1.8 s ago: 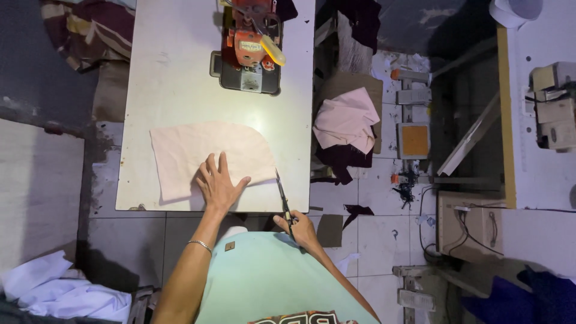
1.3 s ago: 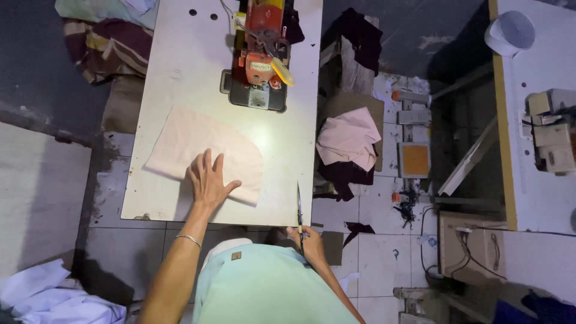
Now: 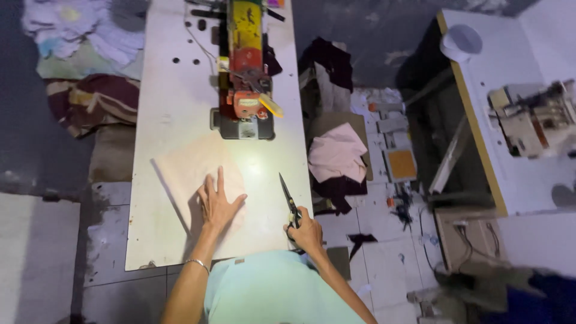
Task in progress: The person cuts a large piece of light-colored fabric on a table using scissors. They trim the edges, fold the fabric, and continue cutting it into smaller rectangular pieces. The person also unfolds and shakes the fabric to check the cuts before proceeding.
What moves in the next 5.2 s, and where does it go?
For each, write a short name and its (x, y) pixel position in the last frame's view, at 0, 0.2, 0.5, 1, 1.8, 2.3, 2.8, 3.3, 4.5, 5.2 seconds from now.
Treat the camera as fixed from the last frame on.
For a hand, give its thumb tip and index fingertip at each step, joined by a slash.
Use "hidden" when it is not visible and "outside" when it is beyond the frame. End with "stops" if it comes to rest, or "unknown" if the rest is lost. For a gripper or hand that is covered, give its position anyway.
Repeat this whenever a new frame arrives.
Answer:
black scissors: (292, 206) (291, 207) (291, 197) (287, 199) (334, 228) (355, 212) (367, 161) (370, 143) (281, 131) (279, 134)
small rounded pink fabric piece: (200, 183) (209, 169) (210, 166) (220, 177) (219, 191) (189, 78) (184, 85) stops
large pale pink fabric: (337, 154) (337, 154) (337, 154) (337, 154) (337, 154) (337, 154) (337, 154) (333, 158) (223, 214) (213, 212)
left hand: (244, 197)/(220, 169) (245, 187)/(227, 166) (260, 194)/(245, 183) (288, 228)/(278, 211) (217, 191)/(216, 189) (205, 136)/(181, 133) (262, 227)/(247, 211) (281, 221)/(255, 214) (165, 230)/(154, 243) (175, 189)/(161, 174)
right hand: (286, 229)/(298, 211) (285, 230)/(297, 213) (285, 219)/(295, 200) (289, 223)/(290, 206) (327, 237)/(332, 230) (344, 217)/(346, 220) (358, 173)/(367, 173) (357, 149)/(363, 152) (284, 146)/(288, 136) (298, 223)/(303, 204)

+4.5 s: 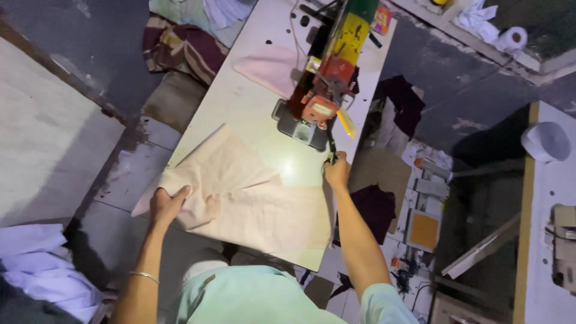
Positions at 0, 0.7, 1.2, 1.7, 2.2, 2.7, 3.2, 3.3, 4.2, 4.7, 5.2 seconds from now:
large pale pink fabric: (243, 198) (237, 193) (251, 198) (251, 208) (253, 192) (253, 183) (272, 195) (263, 194) (287, 134) (272, 115) (257, 168)
left hand: (189, 188)/(174, 194) (215, 155)/(210, 136) (213, 182)/(197, 163) (236, 221)/(217, 198) (237, 204)/(221, 159) (241, 219)/(236, 193) (189, 186)/(207, 173) (158, 171)/(183, 156) (159, 38)/(152, 36) (108, 49)/(113, 42) (167, 168)/(157, 170)
right hand: (327, 162)/(336, 155) (310, 241)/(323, 225) (413, 264)/(416, 262) (380, 238)/(379, 224) (300, 197)/(311, 184) (300, 236)/(306, 227) (338, 212)/(344, 209) (360, 218)/(364, 214) (449, 151)/(443, 156) (455, 190)/(439, 194) (316, 233)/(316, 234)

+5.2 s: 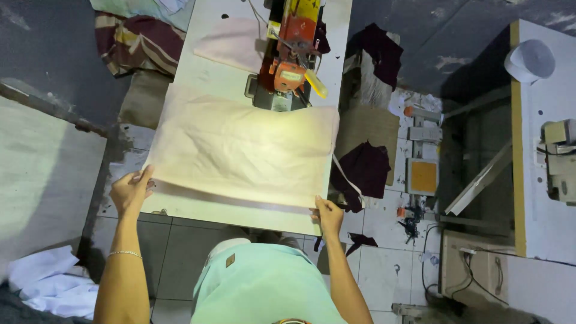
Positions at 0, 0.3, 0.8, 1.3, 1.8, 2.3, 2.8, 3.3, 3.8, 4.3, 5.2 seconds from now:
large pale pink fabric: (245, 148) (241, 155) (259, 167) (267, 180) (340, 133) (378, 130) (367, 149) (294, 199) (289, 187) (251, 90) (241, 159)
left hand: (155, 168)/(146, 172) (144, 177)/(132, 169) (250, 164)/(239, 143) (251, 165)/(238, 146) (245, 129)/(241, 114) (327, 67)/(320, 53) (313, 104)/(320, 87) (228, 213)/(234, 207) (289, 168)/(290, 157) (70, 6)/(70, 6) (152, 180)/(133, 180)
right hand: (316, 199)/(316, 201) (310, 207)/(314, 202) (261, 168)/(260, 165) (256, 159)/(257, 157) (400, 114)/(423, 95) (505, 122)/(516, 118) (457, 152)/(462, 146) (349, 199)/(347, 191) (312, 165)/(314, 158) (435, 135)/(434, 140) (314, 218)/(325, 215)

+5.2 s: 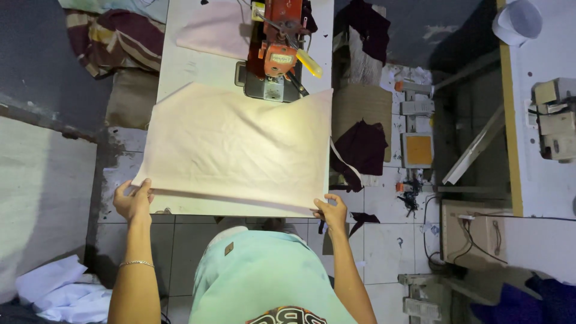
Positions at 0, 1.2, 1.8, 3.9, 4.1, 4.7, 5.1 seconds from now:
large pale pink fabric: (236, 148) (240, 155) (251, 155) (186, 95) (252, 156) (243, 160) (245, 142)
left hand: (149, 178)/(129, 181) (143, 184)/(136, 182) (190, 170)/(184, 168) (29, 189)/(41, 184) (102, 193)/(103, 188) (137, 160)/(130, 169) (146, 109)/(136, 114)
right hand: (315, 200)/(325, 196) (316, 212)/(320, 211) (290, 183)/(292, 176) (461, 145)/(454, 139) (387, 209)/(385, 202) (352, 175)/(350, 174) (341, 121)/(347, 110)

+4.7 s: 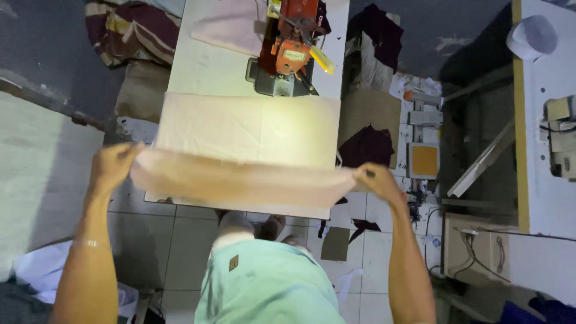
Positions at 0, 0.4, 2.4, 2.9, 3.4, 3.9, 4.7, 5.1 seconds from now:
large pale pink fabric: (248, 151) (247, 131) (272, 58) (240, 82) (244, 156) stops
left hand: (142, 144)/(135, 153) (154, 94)/(144, 100) outside (52, 34)/(49, 30) (157, 180)/(139, 179) (179, 182)/(161, 155) (223, 176)/(214, 143) (234, 176)/(226, 142)
right hand: (356, 174)/(353, 173) (348, 120)/(355, 110) (502, 74)/(509, 66) (424, 102)/(421, 102) (335, 195)/(339, 195) (309, 214)/(316, 208) (310, 185)/(319, 171) (319, 181)/(325, 168)

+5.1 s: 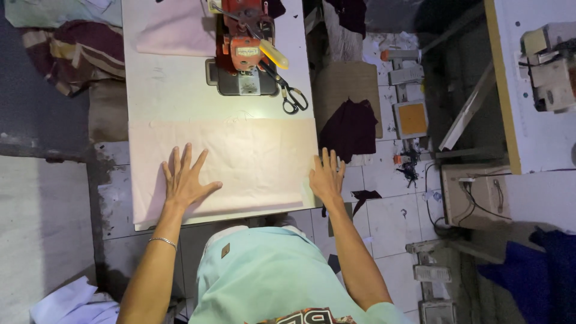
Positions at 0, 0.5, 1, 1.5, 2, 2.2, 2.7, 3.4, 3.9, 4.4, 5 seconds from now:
black scissors: (285, 88) (285, 88) (285, 88) (285, 85) (289, 87) (308, 117) (311, 246) (318, 233) (324, 235) (320, 233) (321, 222)
left hand: (221, 184)/(205, 151) (158, 147)/(154, 126) (151, 139)/(150, 129) (180, 139)/(175, 116) (220, 170)/(207, 136) (214, 171)/(201, 136) (269, 186)/(258, 157) (279, 198)/(269, 161) (282, 173)/(282, 181) (292, 190)/(285, 170) (296, 198)/(284, 169)
right hand: (308, 169)/(312, 155) (315, 170)/(315, 153) (284, 156)/(294, 134) (295, 116)/(297, 105) (295, 110)/(295, 93) (304, 145)/(313, 126) (294, 262)/(310, 251) (302, 234)/(310, 231) (310, 243)/(315, 240) (303, 241)/(312, 236) (303, 230)/(313, 227)

